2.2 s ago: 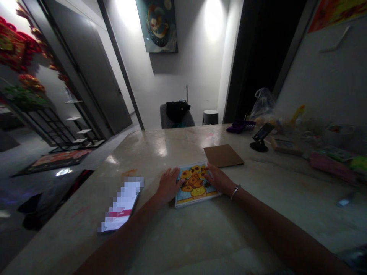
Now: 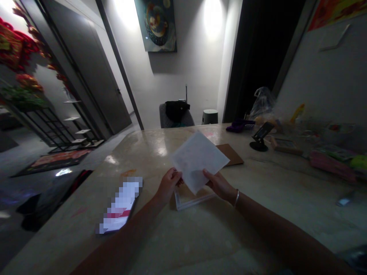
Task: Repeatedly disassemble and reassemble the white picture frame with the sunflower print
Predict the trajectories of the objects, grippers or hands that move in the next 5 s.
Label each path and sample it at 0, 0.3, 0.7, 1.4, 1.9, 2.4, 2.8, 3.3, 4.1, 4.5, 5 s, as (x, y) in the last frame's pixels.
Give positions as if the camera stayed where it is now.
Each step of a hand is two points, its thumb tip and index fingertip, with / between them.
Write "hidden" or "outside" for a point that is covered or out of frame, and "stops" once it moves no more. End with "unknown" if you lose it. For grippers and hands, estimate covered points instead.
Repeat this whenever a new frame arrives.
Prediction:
sunflower print: (198, 160) (192, 168) (195, 179) (195, 183) (195, 183) (196, 183) (196, 184) (195, 184) stops
white picture frame: (195, 192) (195, 192) (195, 192) (195, 192) (195, 192) (195, 192) (195, 192) (196, 186) (195, 181) (191, 182) (193, 187)
left hand: (183, 172)/(182, 172) (177, 172)/(178, 170) (176, 176)/(180, 174) (172, 178)/(175, 172) (175, 179)/(176, 174) (175, 179)/(177, 175) (181, 182)/(178, 176) (183, 195)/(178, 175) (186, 196)/(180, 173) (184, 199)/(179, 174) (184, 196)/(176, 173)
right hand: (205, 169)/(199, 165) (210, 163)/(207, 160) (208, 169)/(206, 169) (209, 172)/(205, 170) (208, 174)/(206, 164) (208, 177)/(206, 170) (208, 177)/(208, 171) (211, 176)/(208, 172) (206, 188)/(203, 171) (207, 187)/(203, 171) (232, 160)/(238, 156)

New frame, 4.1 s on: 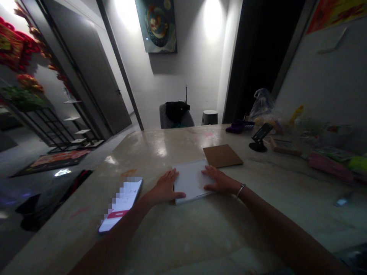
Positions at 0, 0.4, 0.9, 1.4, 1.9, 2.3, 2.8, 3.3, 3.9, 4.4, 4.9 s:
brown backing board with stand: (222, 156) (222, 156) (221, 156) (221, 153) (195, 161) (188, 170) (186, 163) (195, 176) (194, 177) stops
right hand: (206, 188)/(202, 171) (206, 187)/(203, 172) (232, 160)/(237, 156) (235, 153)/(238, 149) (209, 171)/(204, 167) (200, 189)/(193, 182) (205, 174)/(202, 171) (209, 169)/(205, 168) (209, 170)/(204, 165) (207, 171)/(203, 164) (208, 173)/(205, 172)

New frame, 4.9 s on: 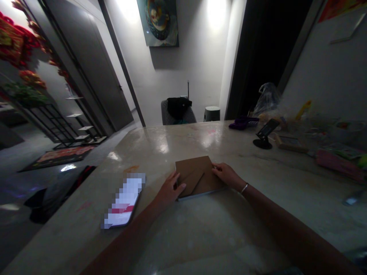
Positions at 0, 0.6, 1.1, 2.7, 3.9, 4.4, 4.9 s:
left hand: (185, 185)/(181, 174) (187, 201)/(180, 176) (188, 195)/(182, 177) (175, 172)/(178, 168) (178, 175)/(167, 157) (179, 178)/(176, 159) (178, 175)/(177, 165)
right hand: (213, 170)/(209, 169) (215, 185)/(210, 169) (214, 171)/(211, 163) (211, 169)/(209, 159) (215, 168)/(216, 150) (212, 173)/(207, 158) (198, 190)/(194, 172)

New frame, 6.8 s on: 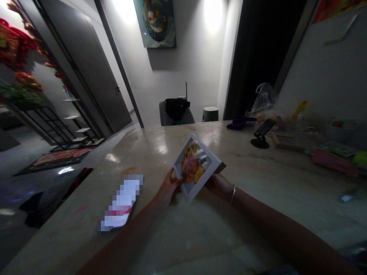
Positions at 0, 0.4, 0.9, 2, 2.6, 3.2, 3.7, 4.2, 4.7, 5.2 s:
sunflower print: (195, 166) (186, 167) (191, 175) (192, 176) (191, 177) (192, 177) (193, 168) (195, 166) hidden hidden
white picture frame: (196, 167) (187, 168) (191, 176) (192, 177) (192, 178) (193, 177) (194, 169) (196, 166) (188, 175) (195, 177)
brown backing board with stand: (220, 167) hidden hidden hidden hidden hidden hidden (217, 164) (187, 172) (194, 175)
left hand: (183, 177)/(176, 167) (171, 173)/(165, 163) (175, 177)/(171, 165) (176, 175)/(174, 170) (166, 168)/(170, 186) (171, 171)/(173, 172) (181, 180)/(181, 173) (189, 184)/(192, 176) (175, 174)/(182, 174) (183, 178)/(187, 175)
right hand: (200, 172)/(192, 168) (207, 167)/(203, 163) (209, 168)/(207, 167) (208, 168)/(210, 168) (211, 163)/(210, 178) (209, 165)/(209, 170) (216, 159)/(210, 153) (205, 174)/(198, 165) (197, 185)/(190, 183) (199, 188)/(193, 170)

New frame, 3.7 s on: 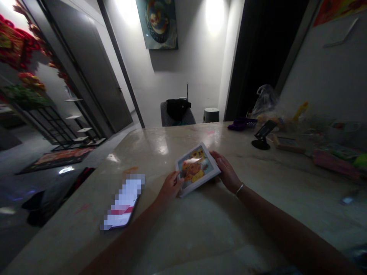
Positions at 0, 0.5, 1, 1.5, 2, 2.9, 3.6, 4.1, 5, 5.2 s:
white picture frame: (196, 169) (199, 166) (190, 175) (197, 177) (199, 178) (197, 181) (196, 192) stops
brown backing board with stand: hidden (219, 164) (190, 172) (197, 175) (199, 175) (197, 180) (196, 192) stops
left hand: (184, 179)/(183, 173) (192, 184)/(195, 176) (178, 174)/(184, 174) (186, 178)/(190, 175) (189, 184)/(192, 178) (183, 176)/(186, 172) (176, 172)/(177, 169) (175, 171)/(178, 170) (177, 173)/(179, 171) (178, 174)/(178, 170)
right hand: (218, 159)/(213, 153) (208, 174)/(200, 165) (199, 185)/(193, 183) (201, 188)/(195, 170) (207, 178)/(197, 167) (204, 173)/(198, 168) (200, 179)/(195, 177) (200, 179)/(195, 178) (201, 186)/(192, 178) (202, 188)/(191, 180)

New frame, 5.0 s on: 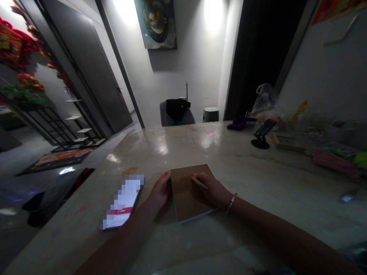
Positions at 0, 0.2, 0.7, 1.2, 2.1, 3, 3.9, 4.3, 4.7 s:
white picture frame: (195, 192) (195, 193) (195, 192) (193, 195) (194, 184) (196, 183) (192, 179) (187, 177) (187, 177)
brown backing board with stand: (194, 192) (195, 192) (195, 192) (193, 194) (193, 181) (196, 176) (225, 155) (225, 157) (220, 159)
left hand: (175, 173)/(178, 171) (176, 174)/(177, 171) (173, 175)/(174, 171) (171, 173)/(174, 172) (176, 175)/(180, 172) (181, 177)/(182, 170) (175, 178)/(175, 169) (172, 178)/(169, 167) (173, 181)/(174, 171)
right hand: (200, 186)/(191, 178) (201, 188)/(190, 180) (209, 168)/(207, 161) (209, 165)/(202, 170) (203, 176)/(203, 161) (203, 174)/(197, 165) (224, 160)/(223, 159) (221, 168)/(221, 160) (214, 166)/(210, 173)

